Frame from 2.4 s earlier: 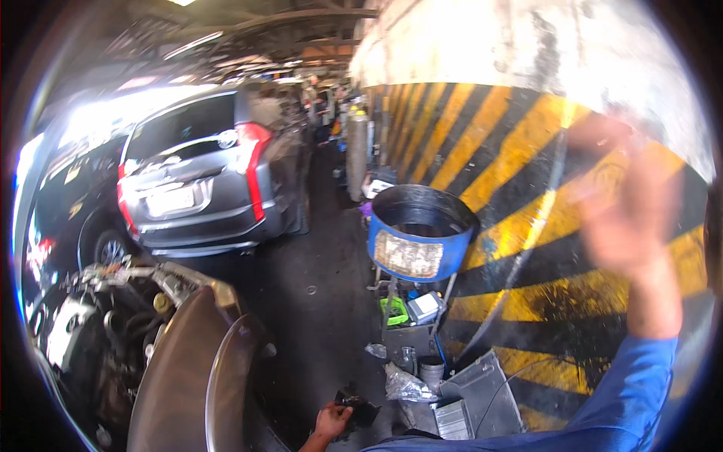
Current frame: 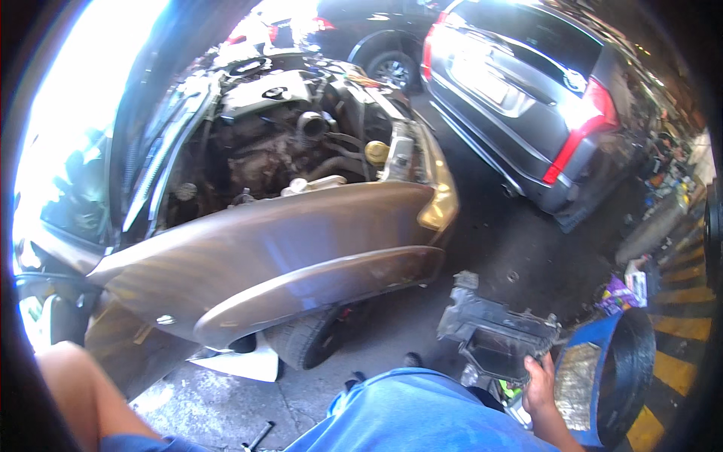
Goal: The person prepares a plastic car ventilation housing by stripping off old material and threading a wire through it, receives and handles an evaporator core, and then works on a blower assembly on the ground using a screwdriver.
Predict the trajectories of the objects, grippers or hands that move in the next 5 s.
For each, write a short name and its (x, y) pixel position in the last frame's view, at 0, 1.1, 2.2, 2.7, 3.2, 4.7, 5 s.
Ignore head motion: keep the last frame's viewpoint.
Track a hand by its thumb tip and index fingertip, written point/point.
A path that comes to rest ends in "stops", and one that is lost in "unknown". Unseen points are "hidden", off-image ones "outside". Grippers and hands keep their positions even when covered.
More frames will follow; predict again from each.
dark gray plastic ventilation housing: (497, 333) (414, 273) (389, 322) (404, 328) (427, 296) (469, 298) (452, 318)
right hand: (528, 359)/(533, 339) (454, 316)/(452, 297) (399, 308)/(395, 282) (452, 276)/(451, 274) (513, 318)/(509, 315) (480, 327)/(497, 311) (488, 308)/(494, 303)

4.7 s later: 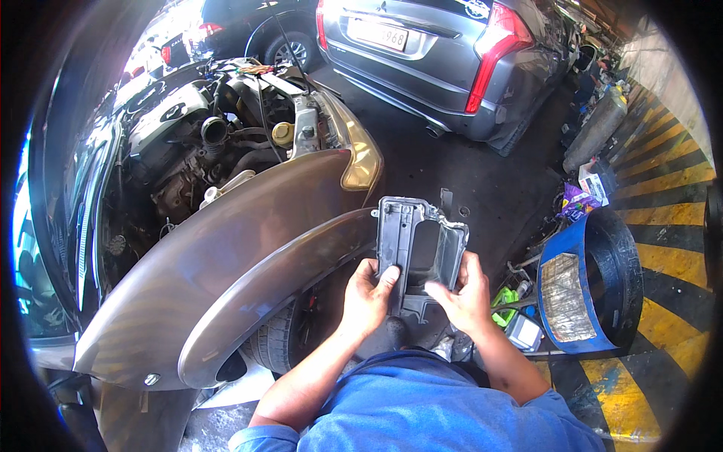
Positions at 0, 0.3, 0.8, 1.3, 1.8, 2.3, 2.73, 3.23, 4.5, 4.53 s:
dark gray plastic ventilation housing: (419, 251) (407, 278) (402, 301) (410, 304) (410, 299) (441, 282) (430, 286) (409, 294) (432, 294) (434, 288)
left hand: (396, 270)/(389, 271) (373, 265)/(343, 232) (368, 259)/(354, 248) (361, 247)/(356, 233) (379, 252)/(369, 246) (339, 303)/(327, 299) (362, 311)/(346, 295) (374, 265)/(353, 258) (330, 272)/(324, 271) (326, 276)/(321, 274)
right hand: (441, 278)/(454, 255) (441, 255)/(446, 249) (424, 271)/(427, 263) (434, 274)/(435, 267) (437, 272)/(433, 261) (470, 249)/(472, 241) (464, 255)/(464, 246) (444, 282)/(436, 268) (467, 262)/(469, 256) (472, 255)/(475, 251)

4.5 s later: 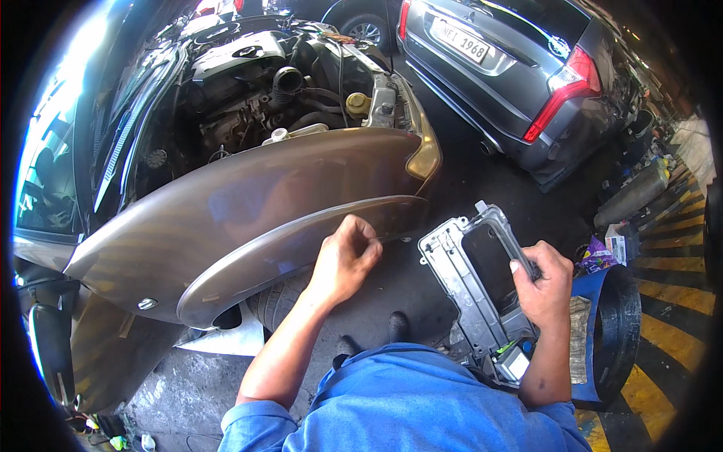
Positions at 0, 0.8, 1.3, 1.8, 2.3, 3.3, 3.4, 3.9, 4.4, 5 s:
dark gray plastic ventilation housing: (479, 282) (478, 265) (452, 269) (444, 256) (432, 271) (416, 229) (418, 231) (436, 274) (429, 274) (441, 274)
left hand: (376, 245)/(371, 242) (388, 252)/(380, 251) (456, 189)/(446, 190) (423, 148)/(419, 157) (429, 185)/(428, 176) (402, 302)/(396, 264) (399, 297)/(398, 265) (384, 302)/(407, 278) (391, 294)/(408, 278) (386, 299)/(407, 279)
right hand: (520, 262)/(525, 258) (523, 253)/(530, 249) (491, 246)/(496, 241) (483, 229)/(486, 223) (468, 241)/(471, 231) (443, 179)/(446, 166) (445, 178)/(447, 161) (488, 217)/(478, 215) (626, 255)/(598, 231) (498, 261)/(494, 263)

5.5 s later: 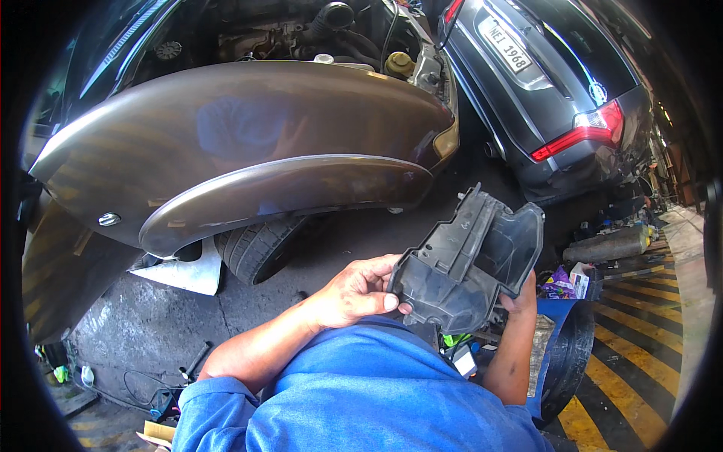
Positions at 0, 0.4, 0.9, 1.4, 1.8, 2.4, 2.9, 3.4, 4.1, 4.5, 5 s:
dark gray plastic ventilation housing: (468, 260) (481, 263) (464, 254) (459, 248) (477, 253) (475, 268) (471, 269) (463, 269) (450, 242) (459, 259) (465, 273)
left hand: (401, 305)/(424, 264) (406, 302)/(424, 260) (399, 283)/(423, 248) (398, 266)/(421, 233) (386, 288)/(410, 245) (378, 287)/(403, 245) (377, 279)/(400, 239) (374, 272)/(396, 231) (365, 256)/(376, 234) (374, 252)/(388, 221) (381, 270)/(401, 228)
right hand: (519, 245)/(504, 241) (538, 250)/(524, 236) (510, 251)/(497, 245) (505, 244)/(495, 239) (537, 242)/(535, 233) (540, 252)/(539, 244) (538, 252)/(543, 246) (534, 244)/(528, 240) (544, 260)/(535, 250) (537, 256)/(535, 244) (530, 262)/(532, 239)

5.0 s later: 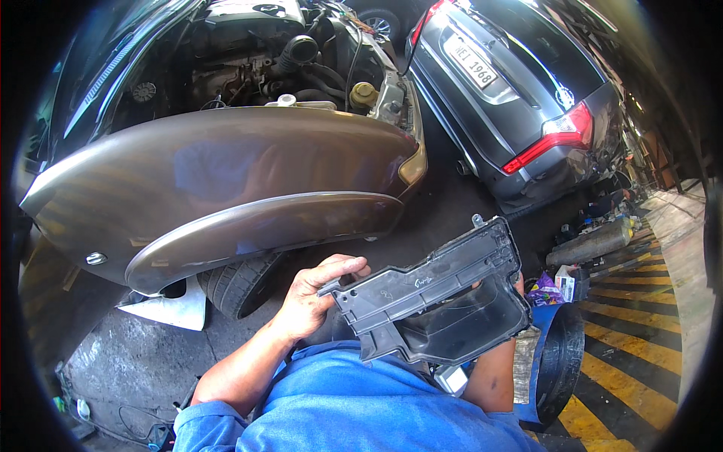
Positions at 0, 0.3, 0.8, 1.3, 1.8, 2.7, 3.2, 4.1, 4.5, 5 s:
dark gray plastic ventilation housing: (435, 296) (426, 293) (418, 292) (410, 268) (405, 256) (373, 306) (345, 337) (288, 424) (296, 421) outside
thin strip of old sealant: hidden hidden hidden hidden (426, 315) (388, 304) (340, 342) (217, 417) (241, 449) (255, 450)
left hand: (351, 302)/(366, 260) (330, 302)/(357, 260) (329, 294)/(345, 257) (327, 286)/(339, 256) (298, 238)/(295, 208) (387, 309)/(373, 289) (327, 338)/(323, 338) (282, 433)/(287, 433) (306, 434)/(294, 427) outside/(251, 446)
right hand: (502, 277)/(503, 254) (499, 279)/(493, 265) (490, 280)/(487, 273) (500, 279)/(490, 273) (486, 255)/(478, 260) (355, 247)/(337, 240) (288, 297)/(277, 305) (222, 408)/(215, 404) (220, 432)/(220, 431) (238, 440)/(242, 445)

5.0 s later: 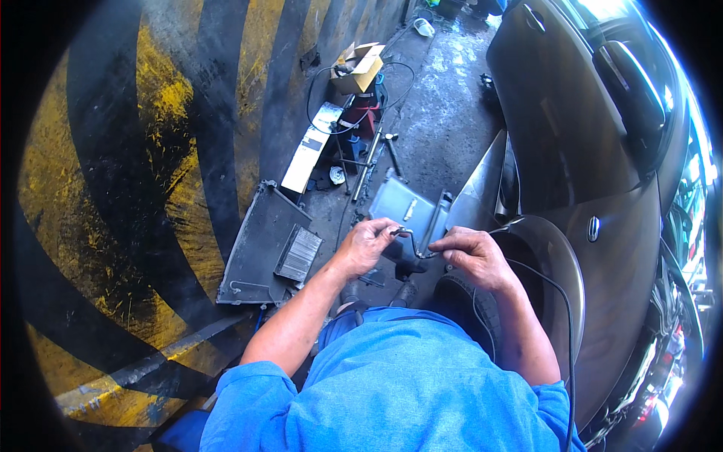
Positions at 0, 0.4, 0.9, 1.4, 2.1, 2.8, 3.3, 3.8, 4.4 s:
dark gray plastic ventilation housing: (407, 224) (436, 227) (446, 233) (436, 233) (441, 237) (417, 235) (423, 235) (435, 245) (423, 238)
thin strip of old sealant: (415, 246) (434, 277) (431, 268) (434, 261) (434, 255) (448, 237) (446, 260) (441, 256) (440, 273)
left hand: (404, 229)/(405, 235) (409, 216)/(428, 240) (440, 254)/(431, 255) (432, 241)/(421, 251) (435, 245)/(426, 249) (408, 231)/(401, 238) (418, 239)/(414, 241) (434, 260)/(422, 263) (413, 232)/(403, 245)
right hand: (450, 254)/(437, 247) (465, 268)/(458, 264) (452, 254)/(448, 244) (463, 260)/(462, 255) (447, 265)/(447, 254) (476, 253)/(474, 245) (477, 259)/(473, 251) (474, 268)/(471, 248) (445, 280)/(451, 272)

